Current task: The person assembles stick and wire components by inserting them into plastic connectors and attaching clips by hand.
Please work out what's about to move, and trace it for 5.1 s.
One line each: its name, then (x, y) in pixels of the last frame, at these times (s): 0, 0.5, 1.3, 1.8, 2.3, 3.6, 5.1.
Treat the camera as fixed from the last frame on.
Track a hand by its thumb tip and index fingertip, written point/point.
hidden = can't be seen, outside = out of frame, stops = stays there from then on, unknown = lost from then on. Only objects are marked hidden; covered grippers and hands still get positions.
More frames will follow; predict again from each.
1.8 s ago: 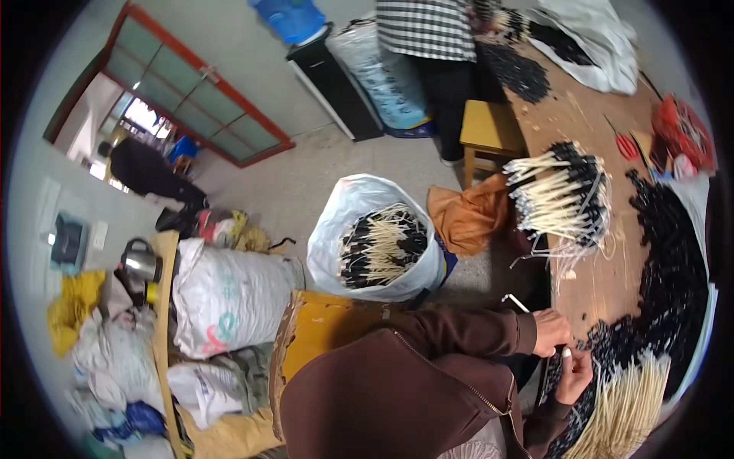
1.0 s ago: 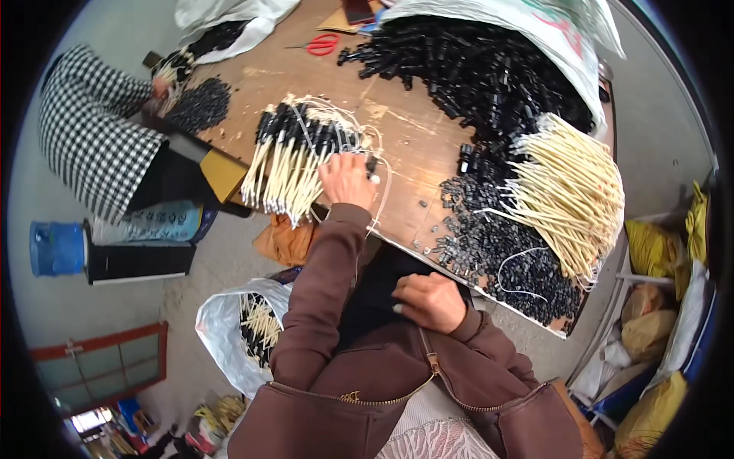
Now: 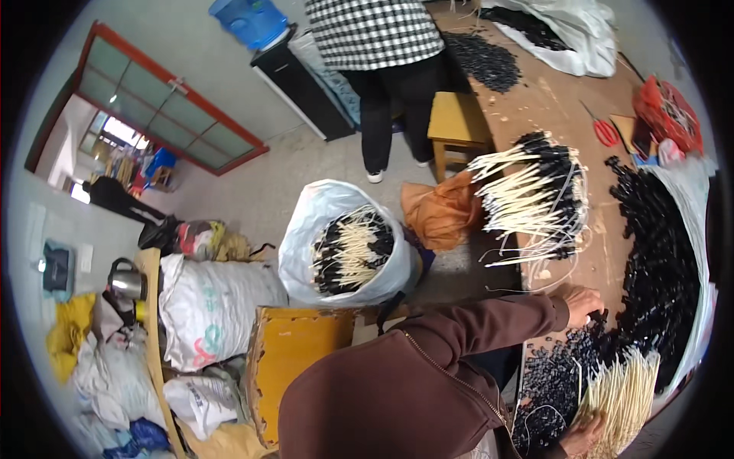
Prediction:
cream stick with white wire: (581, 411) (580, 354) (565, 355) (545, 335) (547, 330) (556, 346) (541, 344)
black plastic connector: (596, 316) (569, 312) hidden hidden hidden (552, 346) (545, 361)
left hand: (583, 314)/(598, 309) (562, 314)/(575, 313) (551, 338)/(552, 336) (552, 355)/(556, 350) (555, 359)/(563, 357) (548, 358)/(555, 355) (540, 357)/(552, 353)
right hand: (592, 410)/(599, 408) (571, 370)/(581, 358) (569, 363)/(578, 343) (560, 355)/(573, 341) (567, 364)/(578, 353) (529, 366)/(538, 367) (542, 369)/(550, 363)

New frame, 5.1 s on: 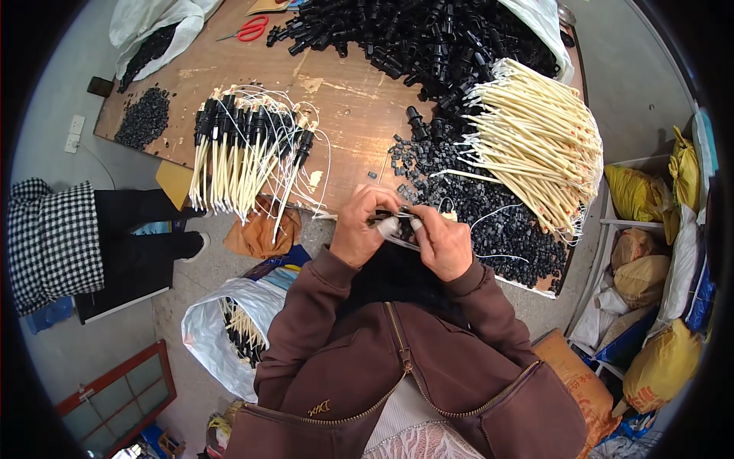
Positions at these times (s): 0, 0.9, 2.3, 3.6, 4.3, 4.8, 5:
cream stick with white wire: (382, 217) (387, 222) (354, 224) (296, 154) (300, 179) stops
black plastic connector: (405, 220) hidden (401, 217) (313, 134) (313, 151) stops
black plastic connector: (416, 122) (416, 122) (416, 122) (416, 122) (356, 121) (390, 157) (392, 161)
cream stick with white wire: hidden hidden hidden hidden (502, 181) (449, 183) (438, 200)
left hand: (398, 223)/(399, 208) (428, 209)/(442, 199) (390, 228)/(401, 200) (323, 145)/(317, 120) (355, 131)/(355, 118) (382, 165)/(398, 147) (411, 197)/(424, 193)
right hand: (415, 224)/(414, 212) (430, 208)/(424, 210) (430, 231)/(413, 211) (413, 244)/(412, 227) (514, 192)/(514, 184) (465, 205)/(462, 189) (446, 217)/(439, 203)

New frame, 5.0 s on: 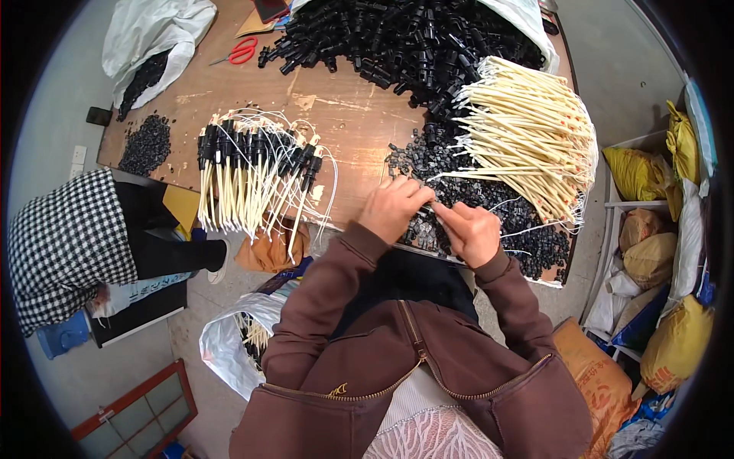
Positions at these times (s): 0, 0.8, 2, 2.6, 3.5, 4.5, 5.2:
black plastic connector: (386, 173) (392, 187) (419, 214) (413, 217) (426, 218) (421, 218) hidden
cream stick with white wire: (437, 204) (395, 183) (392, 218) (391, 218) (402, 220) (394, 221) (406, 218)
left hand: (411, 204)/(423, 199) (405, 199)/(408, 186) (402, 223)/(420, 200) (409, 216)/(409, 213) (368, 171)/(375, 161) (415, 210)/(419, 187) (417, 208)/(427, 195)
right hand: (446, 220)/(438, 207) (418, 227)/(423, 215) (424, 221)/(422, 209) (426, 222)/(423, 209) (437, 209)/(435, 213) (427, 211)/(425, 211) (434, 211)/(428, 203)

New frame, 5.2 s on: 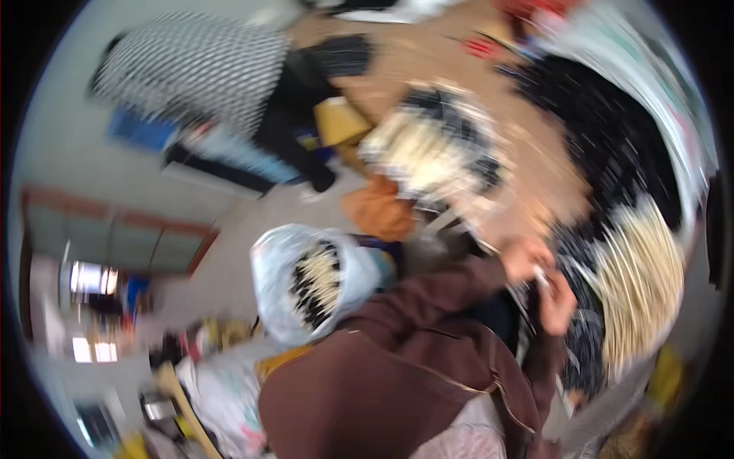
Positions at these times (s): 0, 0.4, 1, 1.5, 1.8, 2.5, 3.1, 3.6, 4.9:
black plastic connector: hidden hidden hidden hidden hidden (542, 290) (538, 272) (531, 273) hidden
cream stick with white wire: (522, 270) (528, 261) (543, 275) (538, 272) (537, 269) (525, 280) (527, 265) (514, 263) (499, 249)
left hand: (534, 269)/(549, 265) (539, 257)/(539, 250) (543, 245)/(550, 231) (541, 228)/(548, 227) (541, 214)/(547, 210) (517, 228)/(528, 223) (537, 267)/(555, 259) (530, 257)/(543, 249) (527, 266)/(537, 261)
right hand: (544, 281)/(544, 272) (547, 266)/(544, 257) (560, 274)/(555, 274) (564, 276)/(559, 278) (567, 272)/(563, 273) (555, 286)/(550, 286) (545, 274)/(544, 271) (544, 277)/(542, 272) (535, 273)/(538, 268)

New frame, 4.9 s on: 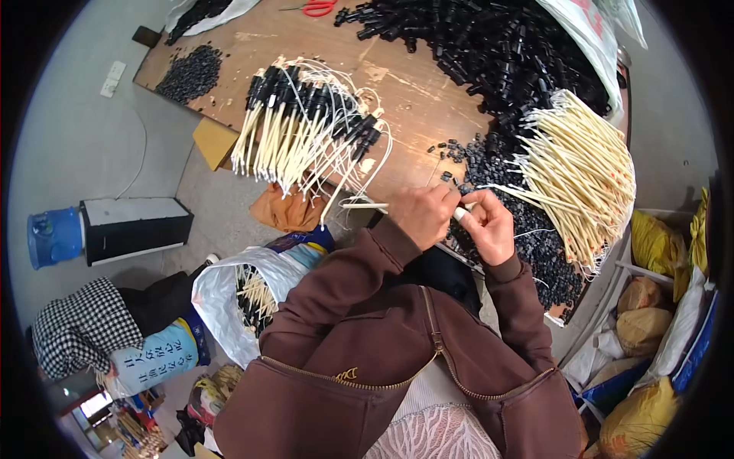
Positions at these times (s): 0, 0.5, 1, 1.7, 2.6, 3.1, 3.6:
cream stick with white wire: (407, 207) (357, 151) (350, 167) stops
black plastic connector: hidden hidden (474, 147) (462, 194) (456, 182) (448, 191) (455, 200)
cream stick with white wire: hidden hidden (560, 222) (473, 206) (461, 181) (427, 191) (433, 199)
left hand: (445, 213)/(453, 204) (381, 133)/(381, 105) (463, 140)/(481, 140) (452, 189)/(464, 190) (462, 190)/(469, 180) (433, 195)/(450, 180) (445, 204)/(461, 190)
right hand: (457, 217)/(459, 209) (433, 246)/(435, 223) (553, 223)/(557, 224) (477, 221)/(480, 201) (458, 214)/(468, 208) (471, 205)/(472, 196) (463, 211)/(462, 202)

